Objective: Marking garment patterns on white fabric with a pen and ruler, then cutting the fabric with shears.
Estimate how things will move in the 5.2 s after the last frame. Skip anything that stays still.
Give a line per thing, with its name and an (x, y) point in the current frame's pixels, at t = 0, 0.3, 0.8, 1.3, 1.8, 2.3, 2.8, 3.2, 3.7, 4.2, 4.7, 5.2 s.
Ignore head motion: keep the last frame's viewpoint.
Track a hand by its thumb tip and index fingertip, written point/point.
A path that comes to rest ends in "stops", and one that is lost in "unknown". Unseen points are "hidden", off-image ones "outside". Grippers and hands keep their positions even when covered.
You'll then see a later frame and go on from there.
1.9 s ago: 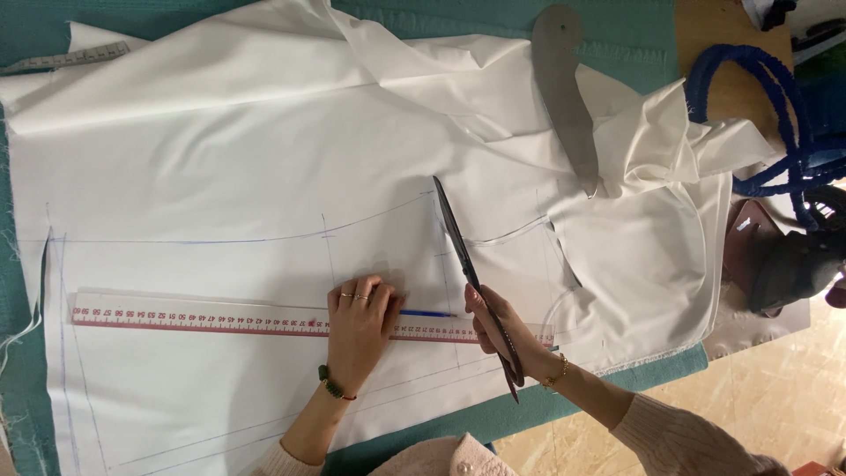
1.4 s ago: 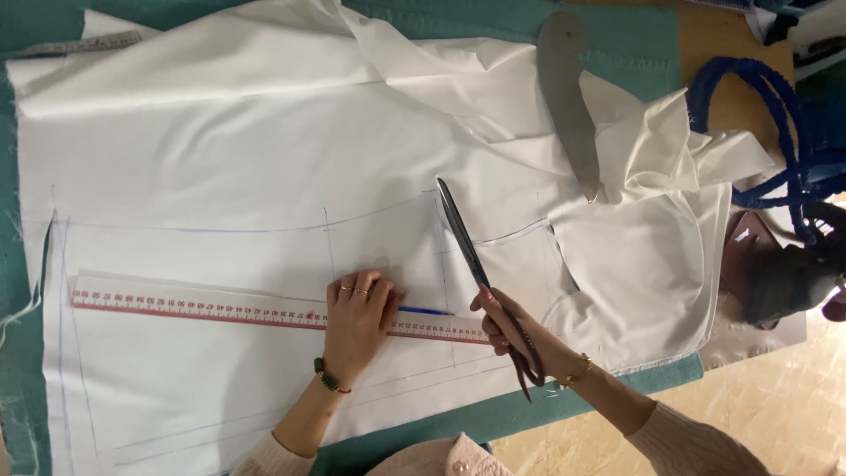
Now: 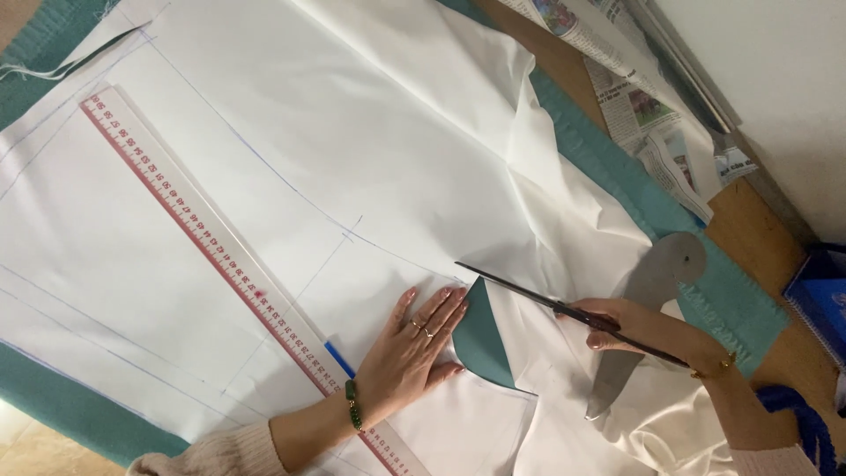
large black tailor's shears: (562, 308) (562, 308) (537, 302) (504, 287) (481, 279) (450, 269) (417, 263) (397, 251) (362, 232) (323, 204) (279, 174) (265, 149)
left hand: (463, 366)/(467, 304) (463, 366)/(467, 302) (464, 366)/(467, 303) (463, 370)/(463, 301) (462, 370)/(462, 302) (460, 371)/(461, 303) (461, 369)/(463, 307) (460, 368)/(459, 307) (461, 370)/(458, 304) (432, 378)/(453, 308) (402, 379)/(446, 323) (406, 377)/(444, 319)
right hand: (579, 342)/(560, 329) (580, 338)/(560, 328) (556, 336)/(541, 319) (516, 319)/(513, 309) (491, 309)/(492, 299) (459, 301)/(470, 300) (421, 290)/(446, 303) (400, 281)/(418, 294) (355, 251)/(392, 271) (322, 223)/(356, 245) (275, 195)/(299, 221) (262, 168)/(284, 194)

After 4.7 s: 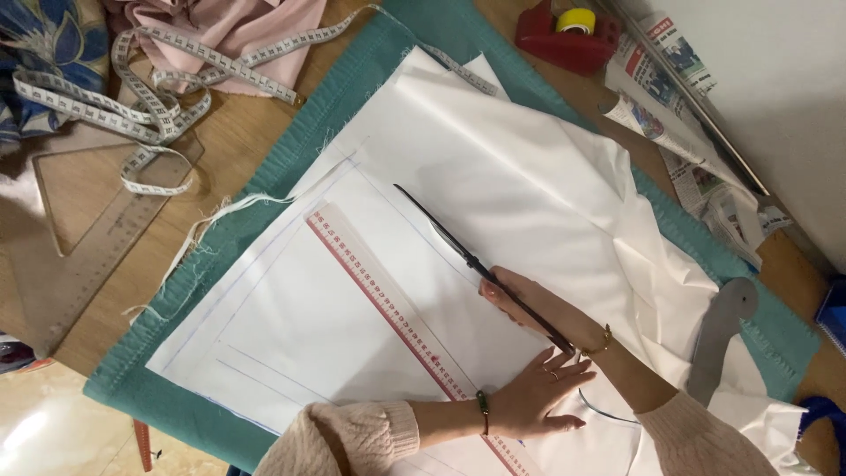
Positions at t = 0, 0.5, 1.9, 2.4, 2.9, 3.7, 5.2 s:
large black tailor's shears: (480, 268) (461, 247) (420, 205) (500, 314) (544, 450) (250, 286) (235, 239)
thin white fabric strip: (241, 204) (241, 204) (241, 204) (241, 204) (241, 204) (262, 224) (252, 227)
left hand: (582, 424)/(594, 372) (580, 421)/(589, 369) (579, 415)/(588, 366) (578, 415)/(580, 389) (410, 256)/(426, 242) (326, 147)/(334, 148) (334, 154)/(343, 148)
right hand: (485, 287)/(497, 304) (465, 264)/(479, 282) (414, 215)/(451, 236) (506, 350)/(475, 320) outside/(530, 452) (267, 284)/(253, 260) (237, 227)/(231, 220)

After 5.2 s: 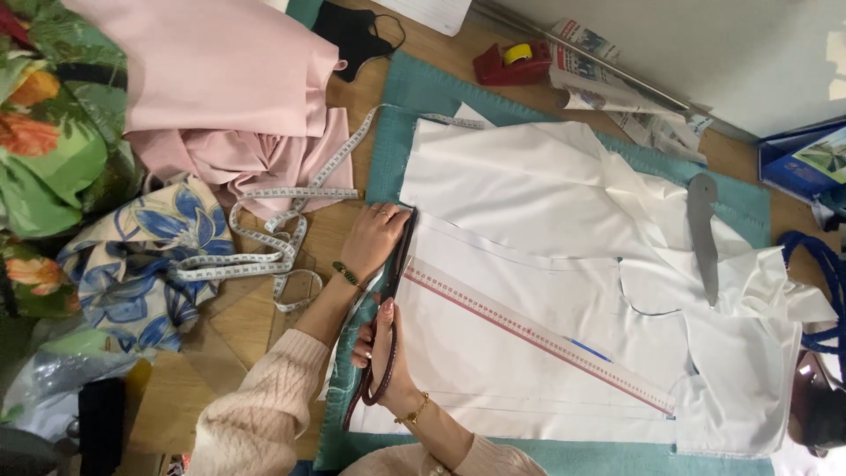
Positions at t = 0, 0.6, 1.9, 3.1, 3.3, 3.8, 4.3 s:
large black tailor's shears: (386, 311) (527, 372) (550, 434) outside outside (770, 382) (760, 352)
large white fabric: (588, 218) (588, 218) (588, 218) (588, 218) (588, 218) (588, 218) (610, 218)
thin white fabric strip: (354, 301) (321, 324) outside hidden hidden hidden hidden
left hand: (401, 221)/(407, 213) (275, 347)/(278, 334) outside (612, 468)/(628, 427) outside/(672, 454) (650, 392)/(659, 359) (633, 280)/(635, 252)
right hand: (390, 301)/(369, 300) (540, 389)/(510, 338) (558, 433)/(531, 391) outside outside/(720, 469) (734, 394)/(749, 376) (723, 363)/(739, 347)

